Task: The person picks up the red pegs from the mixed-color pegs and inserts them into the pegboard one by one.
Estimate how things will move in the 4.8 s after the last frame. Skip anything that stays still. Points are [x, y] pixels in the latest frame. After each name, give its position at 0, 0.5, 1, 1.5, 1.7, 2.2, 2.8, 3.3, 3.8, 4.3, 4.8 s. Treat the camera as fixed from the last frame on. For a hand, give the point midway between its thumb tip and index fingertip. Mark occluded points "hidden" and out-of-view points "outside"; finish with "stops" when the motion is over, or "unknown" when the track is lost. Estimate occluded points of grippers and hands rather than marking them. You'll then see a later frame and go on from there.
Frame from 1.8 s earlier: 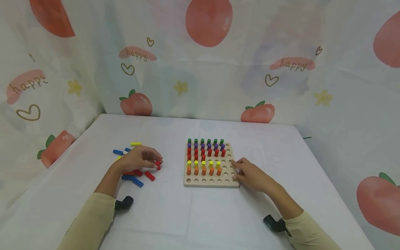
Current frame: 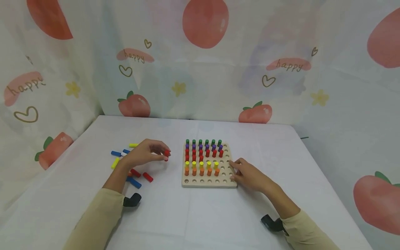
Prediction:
red peg: [167, 153] [182, 151] [190, 150] [194, 150] [197, 150] [202, 150] [207, 150] [211, 151] [210, 152] [210, 154] [209, 155]
left hand: [177, 154] [191, 152] [198, 151] [203, 152] [206, 152] [210, 152] [216, 152] [219, 153] [218, 154] [217, 156] [217, 157]

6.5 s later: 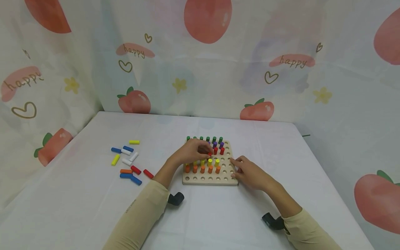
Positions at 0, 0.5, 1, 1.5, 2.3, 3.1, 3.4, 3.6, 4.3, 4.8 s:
left hand: [218, 155] [219, 155] [219, 154] [216, 154] [207, 152] [193, 152] [187, 151] [182, 151] [165, 155] [158, 160]

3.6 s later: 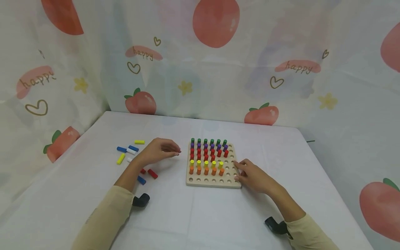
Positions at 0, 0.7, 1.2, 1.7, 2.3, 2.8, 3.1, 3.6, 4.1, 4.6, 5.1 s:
red peg: [143, 172] [143, 172] [143, 172] [143, 172] [143, 172] [144, 167] [144, 166] [145, 164] [145, 167] [145, 163] [145, 162]
left hand: [186, 152] [170, 156] [162, 160] [158, 164] [150, 164] [151, 165] [151, 164] [151, 159] [152, 164] [151, 160] [153, 161]

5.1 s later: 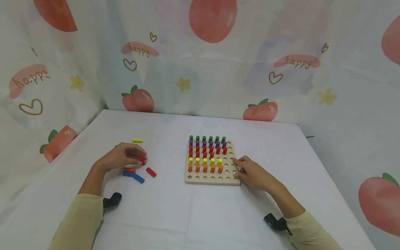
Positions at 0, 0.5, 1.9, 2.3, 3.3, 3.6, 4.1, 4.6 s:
red peg: [143, 160] [143, 159] [164, 143] [174, 143] [192, 146] [196, 145] [203, 145] [211, 146]
left hand: [151, 159] [152, 161] [174, 146] [183, 145] [201, 147] [205, 147] [211, 147] [221, 148]

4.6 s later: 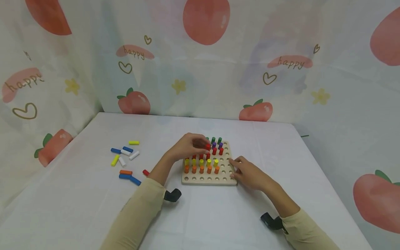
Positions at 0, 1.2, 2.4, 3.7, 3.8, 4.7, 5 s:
red peg: [208, 147] [218, 150] [217, 152] [217, 155] stops
left hand: [217, 148] [226, 152] [225, 155] [224, 156] [224, 156] [224, 155] [221, 154]

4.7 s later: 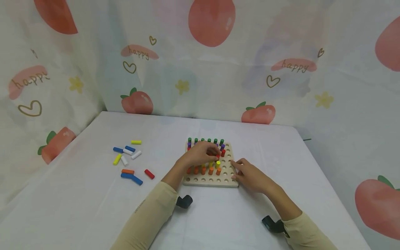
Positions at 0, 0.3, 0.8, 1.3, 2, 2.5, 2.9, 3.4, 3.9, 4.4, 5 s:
red peg: [149, 174] [149, 174] [149, 174] [149, 174] [149, 174] [149, 174] [149, 174] [149, 174] [150, 172] [150, 165] [150, 165]
left hand: [226, 157] [223, 155] [214, 154] [201, 153] [184, 156] [172, 160] [162, 164] [159, 168] [159, 168] [159, 161] [159, 164]

